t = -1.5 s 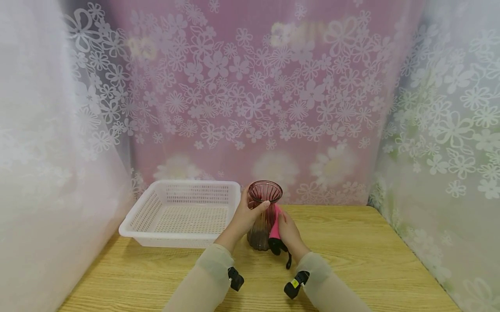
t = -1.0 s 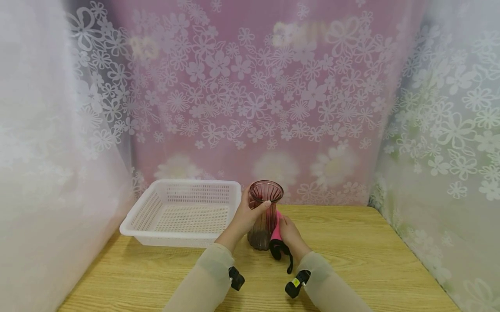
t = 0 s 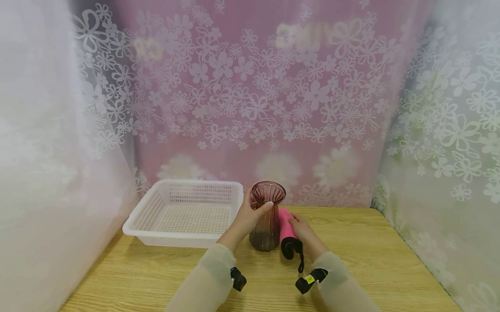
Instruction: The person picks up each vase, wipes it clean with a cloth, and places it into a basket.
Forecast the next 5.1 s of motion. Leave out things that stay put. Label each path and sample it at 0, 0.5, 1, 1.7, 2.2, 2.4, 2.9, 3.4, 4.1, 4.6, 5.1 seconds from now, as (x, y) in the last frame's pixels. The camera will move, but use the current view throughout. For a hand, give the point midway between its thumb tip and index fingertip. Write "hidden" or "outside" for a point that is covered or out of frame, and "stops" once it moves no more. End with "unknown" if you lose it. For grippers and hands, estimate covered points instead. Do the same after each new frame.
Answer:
pink and black cloth: (288, 232) (295, 224) (298, 215) (294, 201) (286, 199) (285, 199) (283, 200) (282, 203) (278, 216) (278, 222) (279, 227)
right hand: (295, 214) (303, 206) (307, 196) (308, 181) (303, 182) (301, 182) (298, 183) (295, 188) (285, 195) (285, 199) (286, 206)

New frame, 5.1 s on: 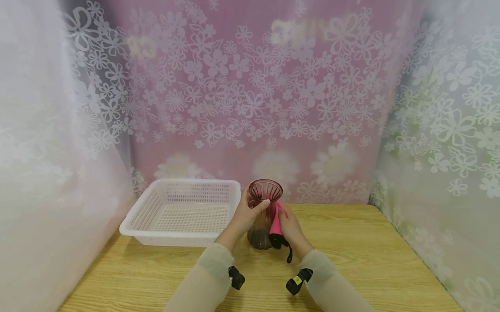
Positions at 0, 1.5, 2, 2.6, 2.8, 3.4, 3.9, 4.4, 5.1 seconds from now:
pink and black cloth: (277, 224) (282, 231) (286, 229) (302, 220) (311, 219) (322, 228) (326, 231) stops
right hand: (283, 203) (286, 213) (292, 210) (306, 201) (312, 201) (321, 212) (324, 216) (323, 219) (322, 220)

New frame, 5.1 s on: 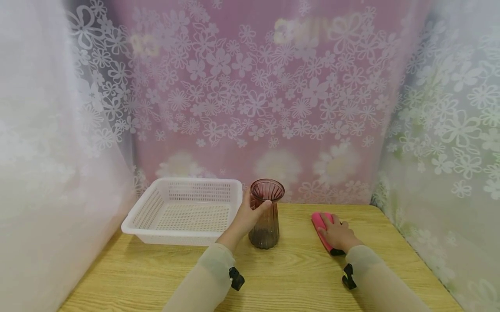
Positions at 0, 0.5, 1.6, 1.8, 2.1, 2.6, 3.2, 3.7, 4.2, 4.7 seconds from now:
ribbed pink glass vase: (266, 214) (265, 214) (266, 217) (265, 218) (265, 219) (264, 217) (253, 205) (233, 194) (209, 187) (189, 185)
left hand: (266, 192) (271, 196) (275, 205) (274, 207) (270, 205) (272, 205) (258, 190) (236, 181) (212, 179) (194, 179)
right hand: (324, 221) (324, 222) (324, 223) (325, 223) (325, 223) (327, 225) (328, 227) (318, 222) (308, 215) (294, 210)

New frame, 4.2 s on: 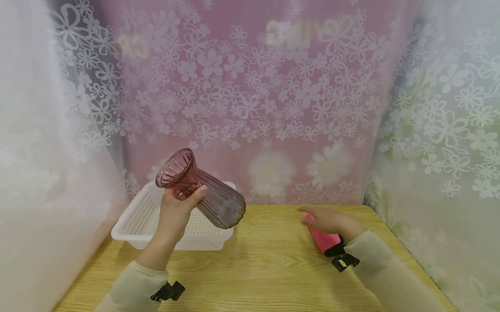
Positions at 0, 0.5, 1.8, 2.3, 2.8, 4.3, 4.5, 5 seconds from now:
ribbed pink glass vase: (202, 191) (182, 188) (163, 193) (162, 195) (162, 196) (168, 202) (169, 203) (170, 209)
left hand: (205, 182) (186, 183) (172, 188) (171, 191) (173, 192) (186, 197) (187, 199) (192, 205)
right hand: (302, 216) (288, 212) (246, 209) (230, 215) (220, 220) (211, 225) stops

